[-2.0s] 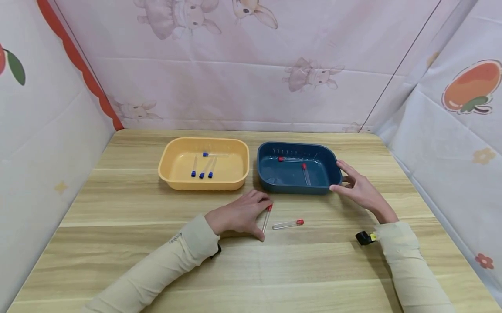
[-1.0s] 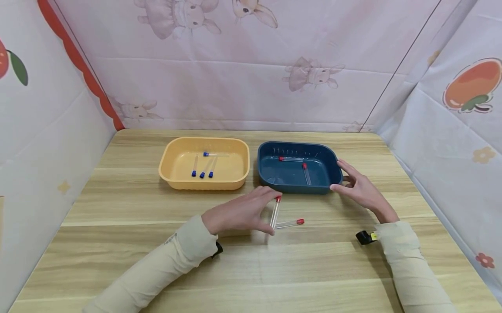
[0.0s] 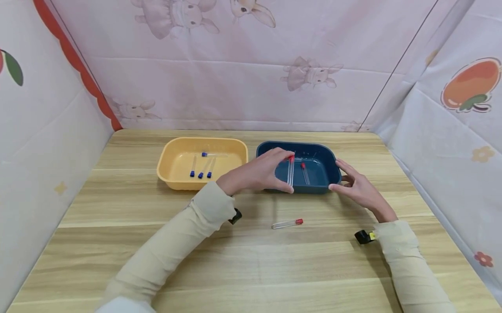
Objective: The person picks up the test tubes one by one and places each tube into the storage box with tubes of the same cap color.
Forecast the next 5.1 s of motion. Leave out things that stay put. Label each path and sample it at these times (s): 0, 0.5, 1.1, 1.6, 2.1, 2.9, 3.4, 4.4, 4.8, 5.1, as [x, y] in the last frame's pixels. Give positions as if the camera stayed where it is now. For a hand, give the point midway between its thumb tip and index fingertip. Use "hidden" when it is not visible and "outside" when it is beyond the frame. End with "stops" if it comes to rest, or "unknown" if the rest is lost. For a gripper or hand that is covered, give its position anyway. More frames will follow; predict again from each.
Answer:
clear test tube with red cap: [291, 171] [293, 162] [294, 160] [295, 164] [297, 168] [297, 170] stops
left hand: [291, 172] [293, 163] [294, 162] [294, 166] [296, 168] [296, 170] [297, 169] [296, 164] [295, 172] [292, 179]

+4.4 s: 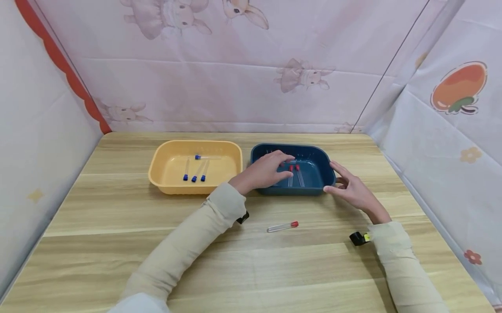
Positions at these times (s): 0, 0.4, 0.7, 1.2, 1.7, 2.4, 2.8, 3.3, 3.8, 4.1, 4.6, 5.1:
left hand: [290, 166] [290, 174] [286, 181] [282, 200] [282, 214] [283, 222] [283, 225] [282, 229] [280, 233] [281, 232] [284, 224] [287, 230]

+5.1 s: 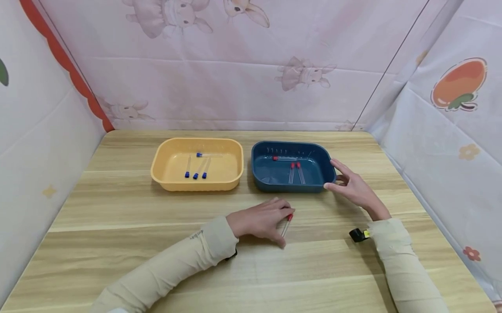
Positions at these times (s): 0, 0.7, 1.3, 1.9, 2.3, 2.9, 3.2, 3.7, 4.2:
clear test tube with red cap: [285, 229] [284, 231] [285, 233] [290, 223] [296, 203] [296, 169] [293, 162] [285, 156] [284, 162]
left hand: [288, 227] [285, 231] [283, 236] [290, 224] [296, 204] [295, 170] [293, 163] [285, 158] [284, 163]

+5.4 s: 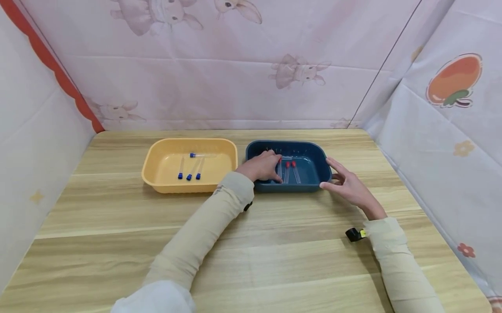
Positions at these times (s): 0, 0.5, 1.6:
left hand: [279, 169] [280, 168] [270, 152]

